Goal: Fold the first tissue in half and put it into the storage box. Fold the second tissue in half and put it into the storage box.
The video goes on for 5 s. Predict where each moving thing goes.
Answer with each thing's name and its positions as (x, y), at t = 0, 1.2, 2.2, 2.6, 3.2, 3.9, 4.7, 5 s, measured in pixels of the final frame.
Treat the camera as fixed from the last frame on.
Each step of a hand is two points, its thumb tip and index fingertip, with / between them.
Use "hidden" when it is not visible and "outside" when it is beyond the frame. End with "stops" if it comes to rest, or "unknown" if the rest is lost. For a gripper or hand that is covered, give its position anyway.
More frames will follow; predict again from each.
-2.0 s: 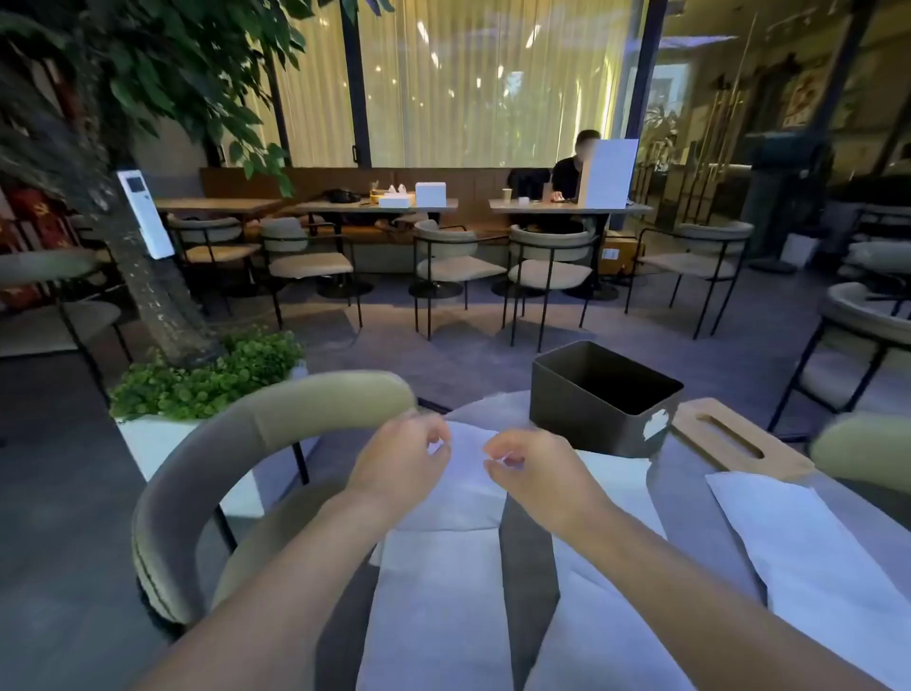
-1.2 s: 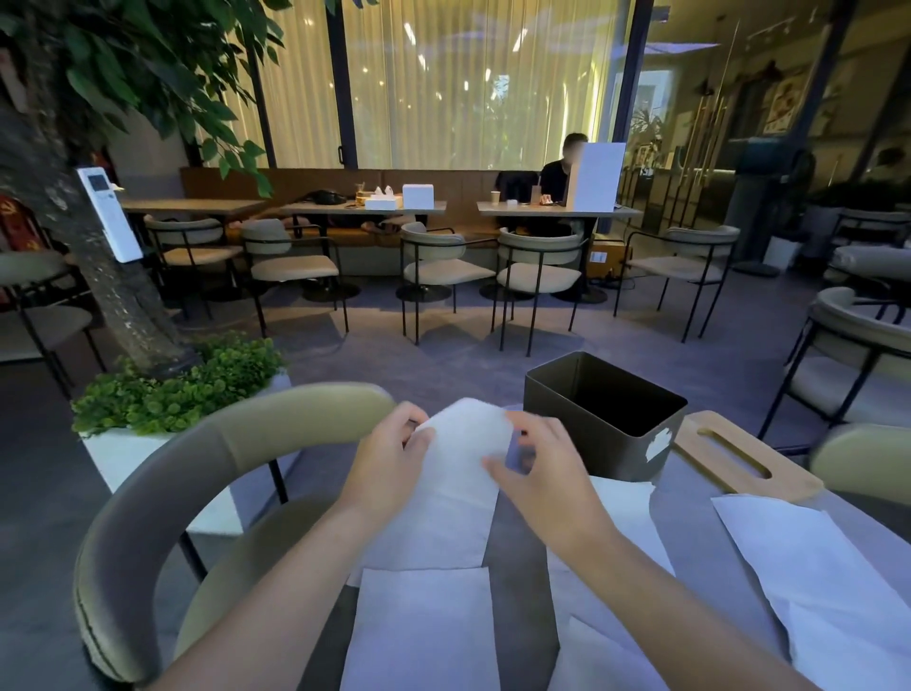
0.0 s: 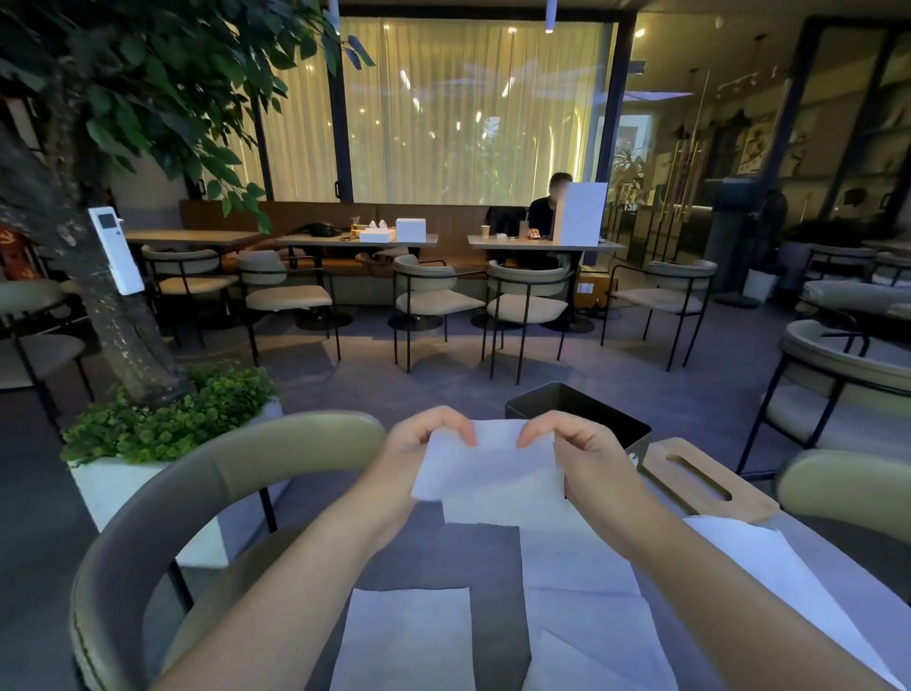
white paper tissue: (494, 470) (582, 407) (594, 452) stops
white paper tissue: (575, 570) (575, 570) (575, 570) (575, 570) (593, 592) (594, 558) (595, 533) (599, 551)
left hand: (461, 449)/(471, 449) (550, 387)/(561, 393) (561, 417)/(555, 437) (549, 528)/(551, 542) (540, 511)/(552, 526) (563, 487)/(557, 504) (554, 504)/(574, 487) (524, 499)/(549, 511)
right hand: (538, 438)/(515, 448) (615, 414)/(609, 420) (598, 444)/(595, 449) (578, 535)/(577, 548) (635, 499)/(630, 538) (610, 485)/(615, 513) (622, 495)/(600, 485) (636, 492)/(606, 506)

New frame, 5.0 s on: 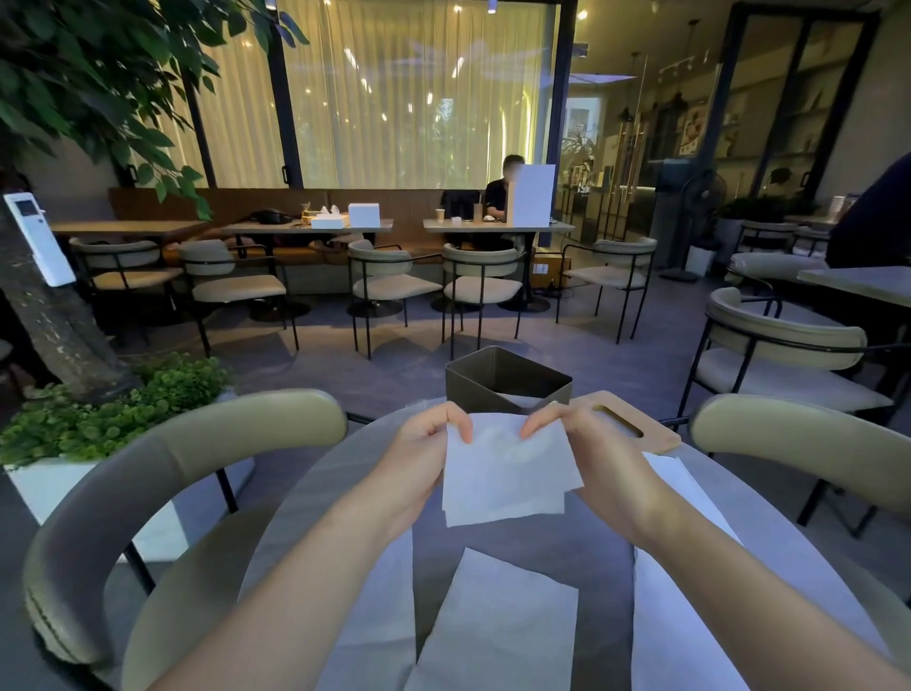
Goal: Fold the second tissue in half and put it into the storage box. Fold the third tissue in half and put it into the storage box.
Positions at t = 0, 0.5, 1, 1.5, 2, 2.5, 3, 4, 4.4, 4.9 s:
white paper tissue: (507, 467) (511, 444) (513, 390) (513, 369) (511, 381) (529, 398) (529, 398) (529, 398) hidden hidden
white paper tissue: (688, 497) (688, 497) (688, 497) (688, 497) (688, 497) (688, 497) (688, 497) (658, 457) (647, 425) (612, 378)
left hand: (455, 441)/(471, 445) (484, 416)/(496, 413) (477, 393)/(488, 388) (468, 352)/(487, 353) (494, 354)/(479, 391) (531, 356)/(527, 368) (614, 430)/(614, 445) (618, 408)/(623, 421) (608, 376)/(595, 359) (592, 366)/(595, 358)
right hand: (543, 422)/(520, 437) (532, 424)/(522, 420) (535, 386)/(528, 386) (541, 376)/(535, 378) (528, 372)/(532, 411) (566, 380)/(561, 386) (653, 435)/(645, 442) (671, 439)/(680, 427) (662, 408)/(657, 414) (636, 357)/(628, 363)

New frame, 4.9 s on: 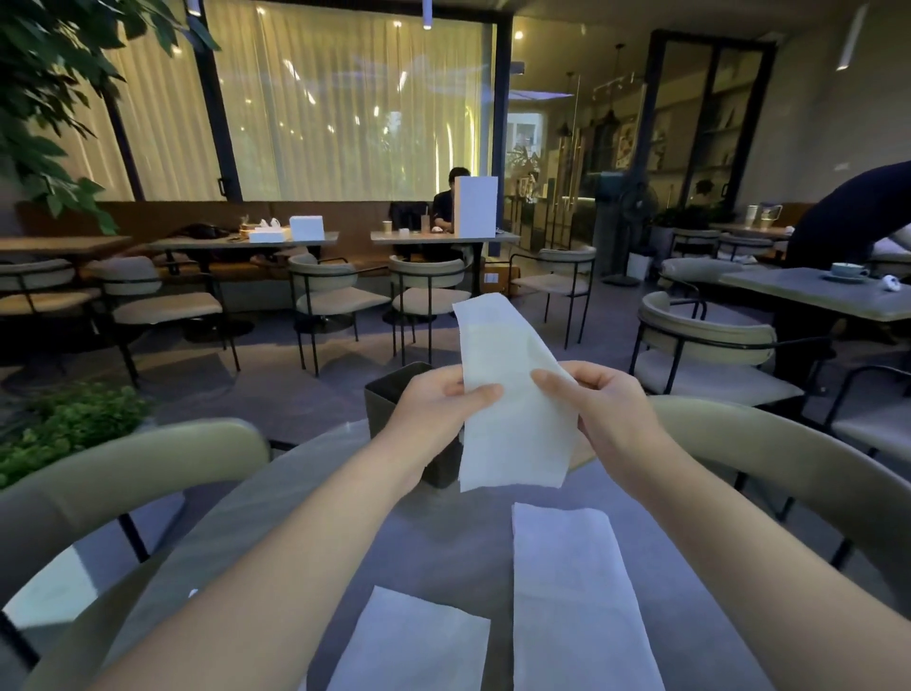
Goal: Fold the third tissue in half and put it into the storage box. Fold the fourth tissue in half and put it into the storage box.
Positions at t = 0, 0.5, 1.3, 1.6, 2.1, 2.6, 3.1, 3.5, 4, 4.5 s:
white paper tissue: (512, 395) (448, 435) (403, 459) (394, 459) (408, 429) (423, 391) (433, 407) (428, 417) stops
left hand: (497, 382)/(499, 374) (423, 398)/(434, 387) (357, 421)/(373, 426) (353, 410)/(384, 411) (389, 416)/(399, 414) (388, 393)/(401, 392) (408, 379)/(401, 425) (393, 383)/(395, 393) (290, 486)/(283, 499) (217, 610)/(221, 618)
right hand: (539, 371)/(535, 377) (472, 399)/(454, 404) (471, 406)/(449, 425) (432, 437)/(420, 435) (443, 427)/(432, 417) (455, 391)/(449, 390) (446, 393)/(454, 434) (430, 396)/(429, 398) (345, 495)/(344, 505) (264, 623)/(265, 627)

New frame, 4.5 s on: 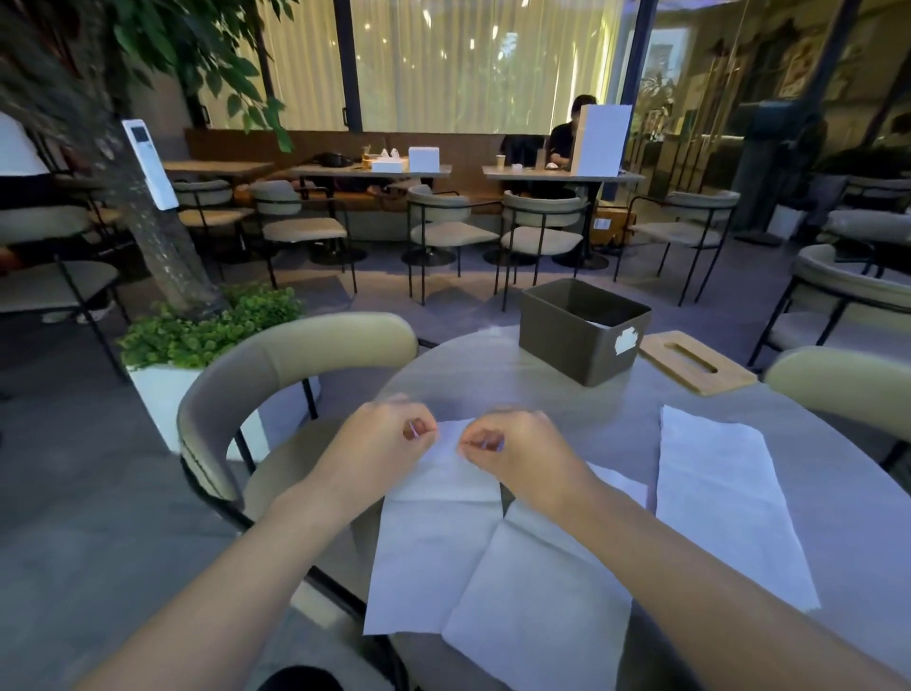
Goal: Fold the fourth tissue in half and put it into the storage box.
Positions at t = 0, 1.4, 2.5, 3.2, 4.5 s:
white paper tissue: (434, 520) (480, 400) (488, 391) (554, 336) (590, 317)
left hand: (430, 432)/(433, 438) (461, 370)/(468, 360) (438, 350)/(465, 331) (532, 309)/(540, 310) (584, 281)/(573, 300)
right hand: (464, 447)/(464, 451) (507, 368)/(499, 364) (523, 372)/(510, 368) (592, 320)/(585, 318) (608, 298)/(605, 305)

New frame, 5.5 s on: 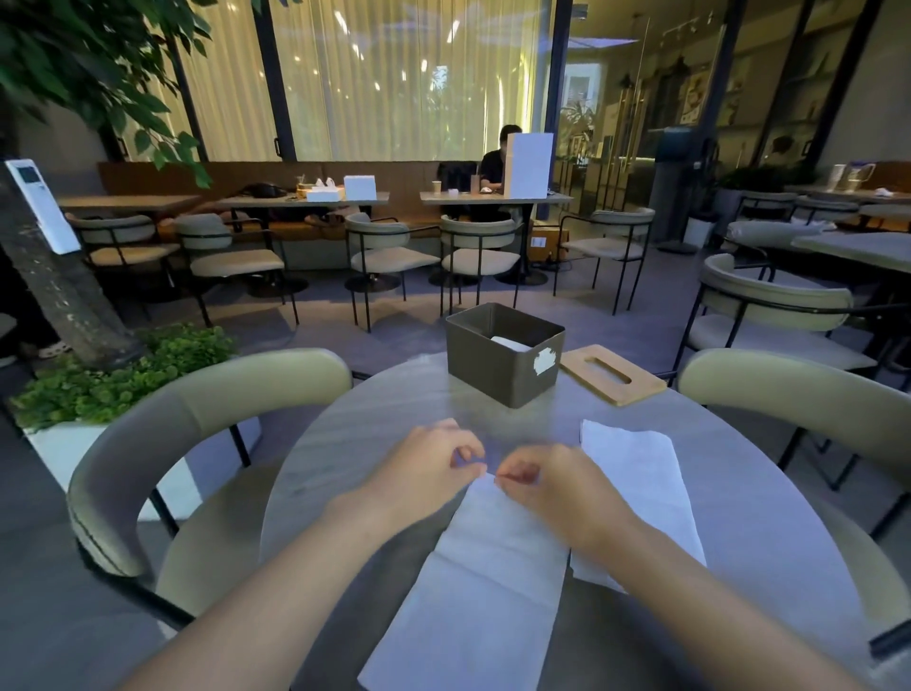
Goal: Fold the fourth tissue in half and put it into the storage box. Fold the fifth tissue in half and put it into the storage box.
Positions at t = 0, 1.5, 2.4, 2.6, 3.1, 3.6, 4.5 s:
white paper tissue: (484, 591) (479, 456) (464, 475) (468, 459) (486, 386) (505, 326) (513, 343)
left hand: (482, 465)/(480, 466) (462, 428)/(467, 423) (434, 449)/(438, 447) (428, 410)/(451, 404) (460, 366)/(473, 366) (480, 316)/(487, 317) (498, 302)/(488, 332)
right hand: (508, 480)/(515, 494) (494, 436)/(488, 438) (488, 440)/(480, 440) (496, 438)/(485, 436) (513, 379)/(507, 374) (529, 317)/(523, 317) (518, 319)/(526, 342)

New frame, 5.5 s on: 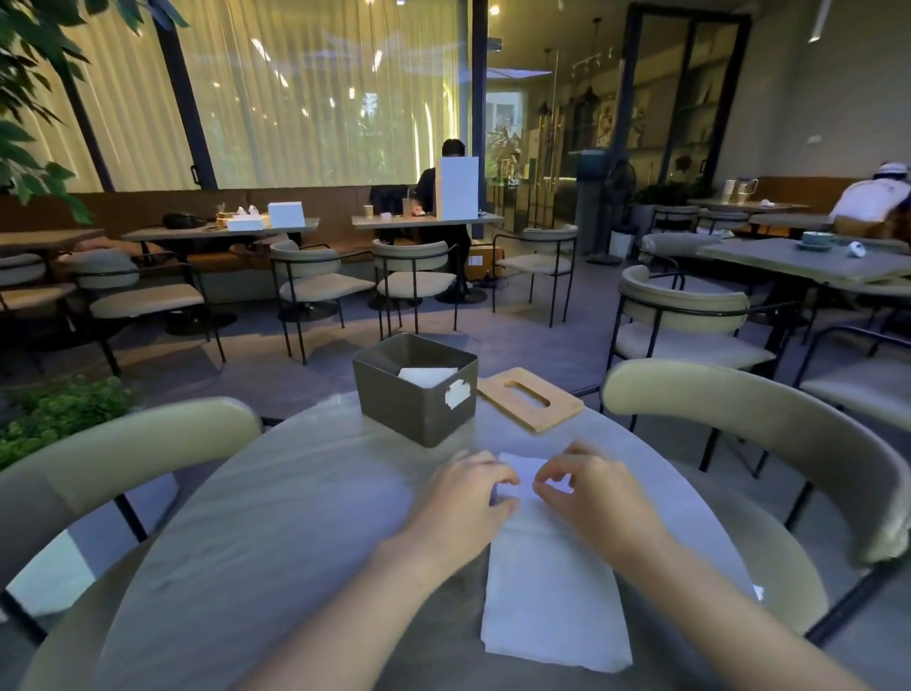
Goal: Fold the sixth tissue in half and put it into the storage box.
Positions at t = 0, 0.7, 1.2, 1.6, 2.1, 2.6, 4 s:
white paper tissue: (552, 563) (485, 516) (462, 503) (442, 518) (445, 484) (432, 507) (423, 380)
left hand: (514, 492)/(519, 481) (453, 459)/(462, 470) (424, 450)/(394, 452) (419, 472)/(430, 461) (410, 468)/(430, 451) (380, 478)/(398, 478) (407, 341)/(432, 335)
right hand: (540, 483)/(538, 489) (518, 447)/(537, 441) (489, 450)/(487, 476) (472, 464)/(461, 467) (482, 452)/(458, 463) (458, 476)/(443, 479) (449, 366)/(430, 360)

